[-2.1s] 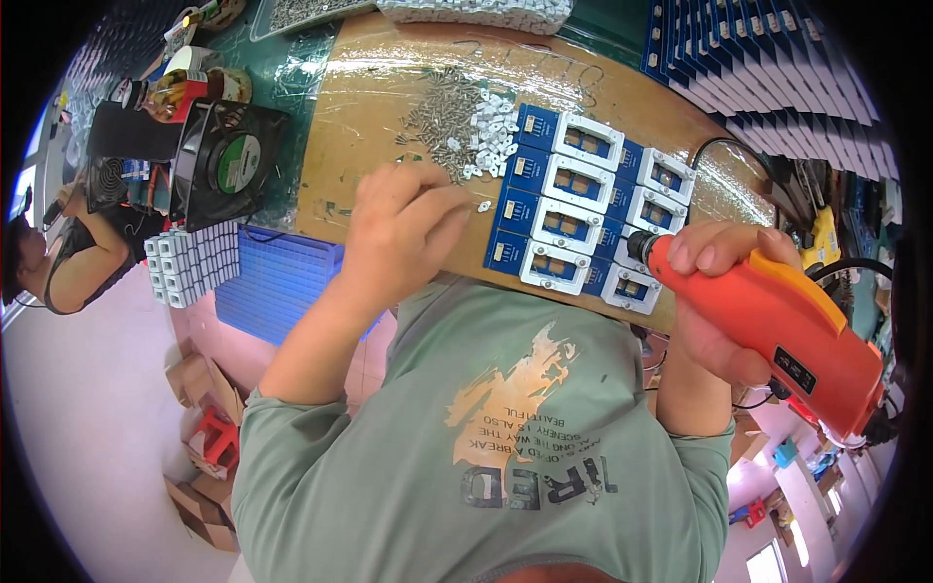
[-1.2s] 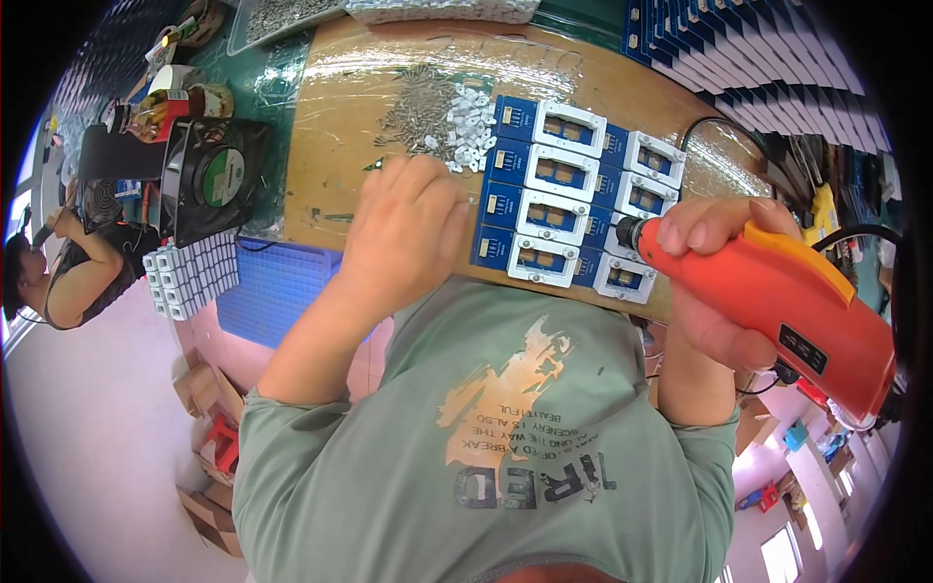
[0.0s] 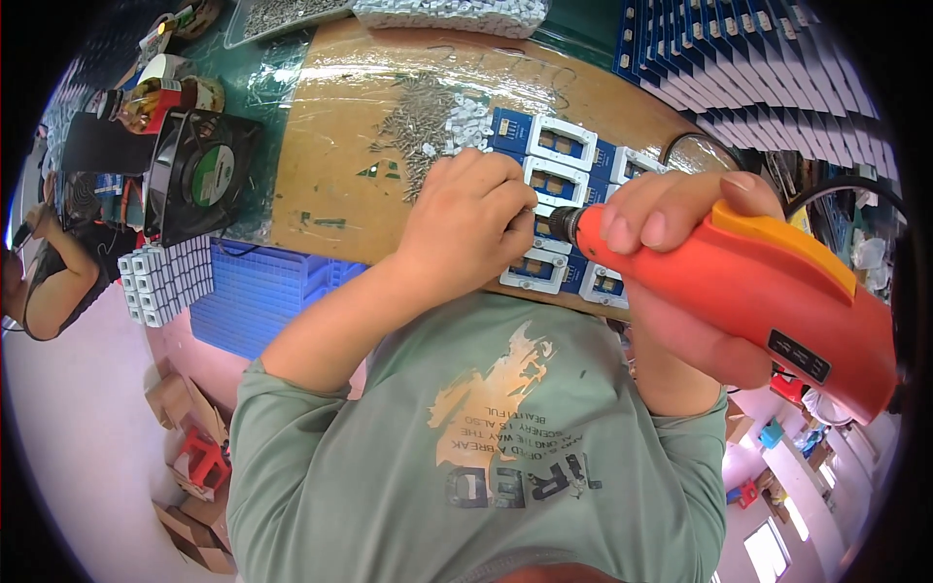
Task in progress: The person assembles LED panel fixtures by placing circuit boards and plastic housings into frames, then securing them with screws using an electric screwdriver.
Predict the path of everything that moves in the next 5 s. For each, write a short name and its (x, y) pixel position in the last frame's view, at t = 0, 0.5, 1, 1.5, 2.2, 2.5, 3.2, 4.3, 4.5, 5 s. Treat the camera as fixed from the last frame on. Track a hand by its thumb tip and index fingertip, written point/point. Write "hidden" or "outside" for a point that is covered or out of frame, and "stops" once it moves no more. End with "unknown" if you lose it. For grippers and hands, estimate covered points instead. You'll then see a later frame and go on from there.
orange electric screwdriver: (736, 289) (728, 277) (703, 283) (754, 300) (747, 284) (748, 288) (748, 279) stops
left hand: (520, 217)/(526, 205) (524, 218)/(527, 206) (531, 219)/(529, 206) (502, 213)/(502, 198) (451, 188)/(450, 171) (450, 224)/(454, 208) (434, 220)/(434, 204) (454, 223)/(455, 215) (458, 218)/(453, 213) (451, 226)/(457, 213)
right hand: (756, 431)/(739, 160) (742, 420)/(709, 150) (678, 419)/(644, 155) (747, 419)/(766, 178) (751, 374)/(731, 182) (749, 381)/(738, 185) (749, 385)/(741, 180) (755, 379)/(734, 179) (757, 371)/(729, 175) (748, 382)/(730, 180)

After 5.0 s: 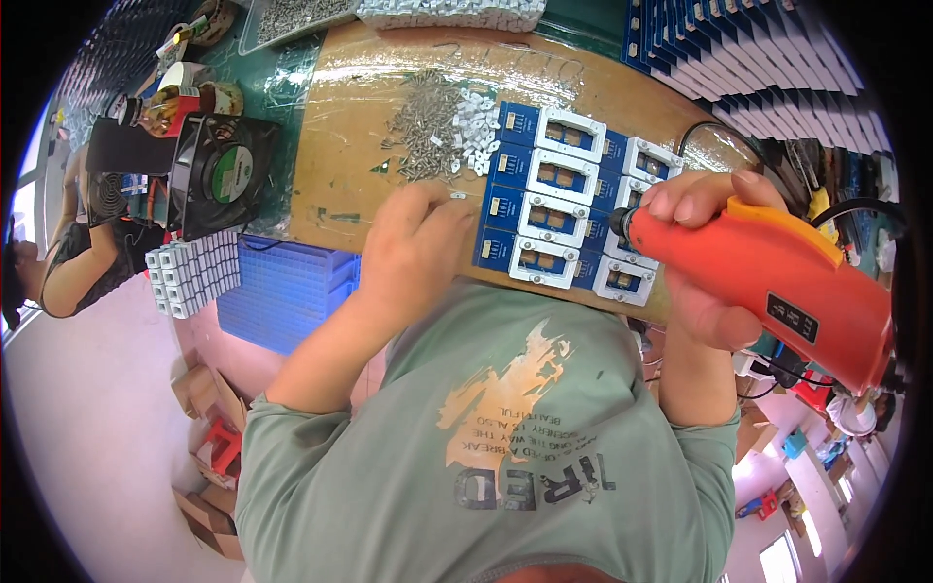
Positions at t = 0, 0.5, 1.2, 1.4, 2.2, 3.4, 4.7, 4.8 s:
orange electric screwdriver: (760, 271) (774, 283) (756, 248) (750, 245) (725, 258) (776, 250) stops
left hand: (462, 221)/(466, 208) (557, 204)/(564, 191) (553, 203)/(555, 188) (554, 204)/(556, 190) (561, 204)/(558, 193) (450, 199)/(454, 183) (435, 199)/(434, 187) (438, 198)/(435, 190)
right hand: (758, 384)/(735, 162) (792, 409)/(771, 162) (791, 390)/(715, 97) (788, 391)/(714, 99) (691, 402)/(650, 142) (788, 338)/(755, 149) (787, 350)/(754, 147) (783, 355)/(757, 143)

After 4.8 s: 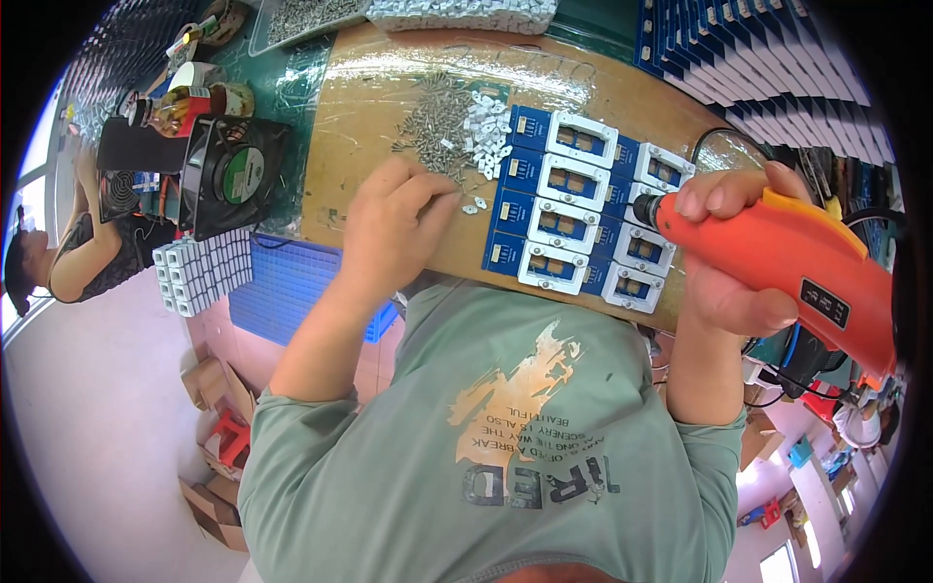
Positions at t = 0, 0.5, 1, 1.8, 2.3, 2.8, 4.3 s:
orange electric screwdriver: (784, 262) (784, 258) (783, 260) (808, 256) (801, 219) (792, 207) (786, 238)
left hand: (451, 200)/(447, 192) (456, 217)/(458, 206) (466, 232)/(473, 224) (570, 185)/(574, 172) (594, 185)/(598, 172) (592, 184)/(597, 173) (468, 200)/(475, 183)
right hand: (787, 371)/(771, 155) (796, 357)/(766, 156) (794, 358)/(763, 152) (833, 386)/(801, 133) (846, 356)/(773, 94) (836, 347)/(750, 87) (799, 330)/(759, 133)

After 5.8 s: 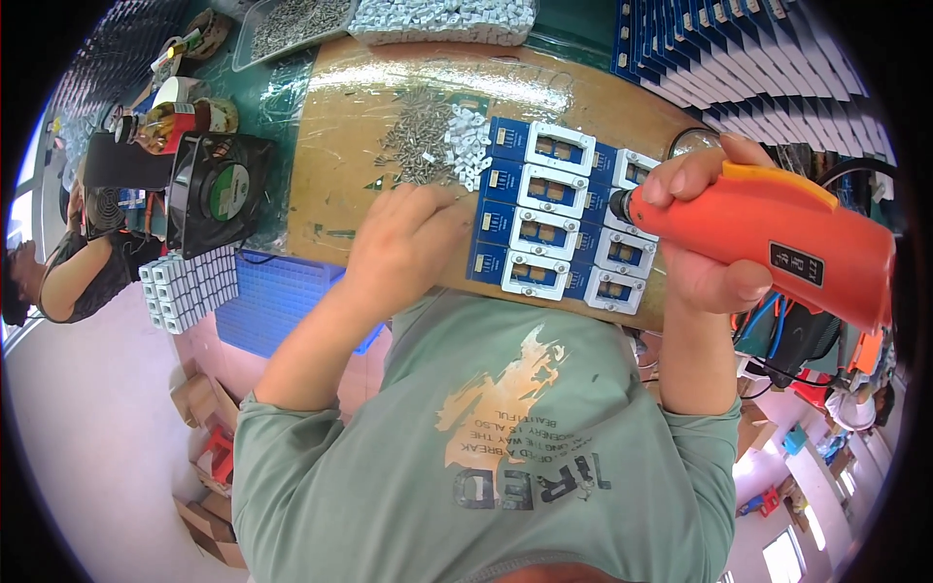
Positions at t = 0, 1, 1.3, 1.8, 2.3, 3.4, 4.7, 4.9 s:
orange electric screwdriver: (761, 230) (728, 168) (728, 161) (727, 153) (694, 170) (772, 179) (775, 209) (772, 212)
left hand: (456, 228)/(467, 213) (538, 183)/(532, 173) (540, 184)/(536, 169) (532, 181)/(530, 169) (541, 182)/(532, 172) (461, 199)/(465, 185) (454, 203)/(456, 193) (435, 207)/(436, 194)
right hand: (777, 326)/(718, 127) (775, 280)/(633, 49) (768, 263)/(629, 42) (752, 238)/(610, 39) (654, 263)/(592, 64) (742, 216)/(703, 88) (776, 256)/(722, 112) (779, 257)/(725, 115)

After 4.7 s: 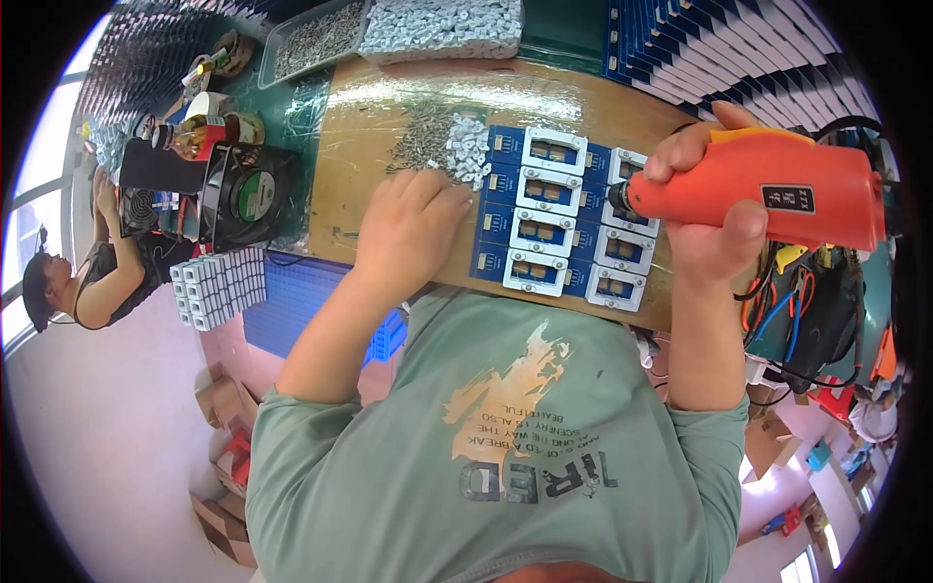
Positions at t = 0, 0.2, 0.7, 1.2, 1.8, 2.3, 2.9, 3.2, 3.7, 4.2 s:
orange electric screwdriver: (758, 184) (756, 188) (756, 190) (756, 191) (765, 183) (736, 110) (695, 89) (674, 87) (767, 152) (743, 184)
left hand: (461, 207)/(462, 197) (443, 210)/(444, 198) (453, 204)/(454, 195) (455, 212)/(457, 202) (464, 209)/(465, 198) (546, 174)/(545, 160) (551, 177)/(545, 161) (553, 178)/(551, 150) (497, 164)/(495, 148) (474, 200)/(475, 185)
right hand: (756, 225)/(701, 98) (761, 228)/(705, 100) (757, 233)/(703, 101) (759, 236)/(703, 99) (767, 232)/(702, 95) (755, 177)/(634, 30) (608, 174)/(562, 38) (549, 187)/(545, 48) (778, 210)/(685, 42) (732, 232)/(680, 91)

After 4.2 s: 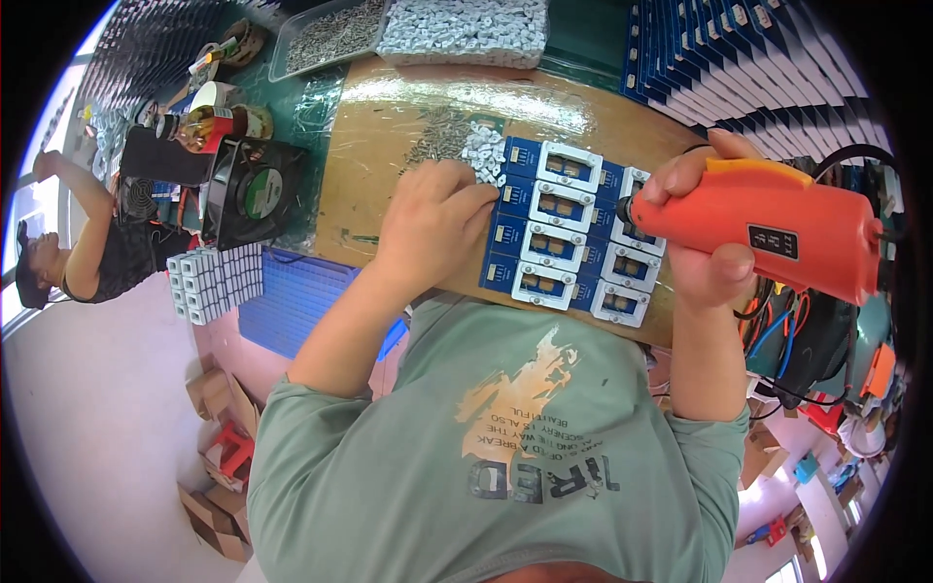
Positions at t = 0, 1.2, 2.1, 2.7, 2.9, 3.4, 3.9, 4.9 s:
orange electric screwdriver: (755, 220) (760, 207) (778, 204) (770, 125) (764, 112) (746, 87) (772, 178) (756, 183)
left hand: (486, 209)/(488, 195) (457, 221)/(459, 209) (492, 202)/(493, 188) (592, 167)/(588, 157) (592, 169)/(585, 156) (595, 169)/(581, 159) (510, 150)/(507, 137) (472, 224)/(480, 205)
right hand: (744, 269)/(701, 120) (754, 255)/(707, 114) (780, 256)/(712, 103) (781, 179)/(686, 41) (758, 167)/(671, 37) (655, 109)/(649, 53) (787, 224)/(722, 87) (744, 231)/(699, 98)

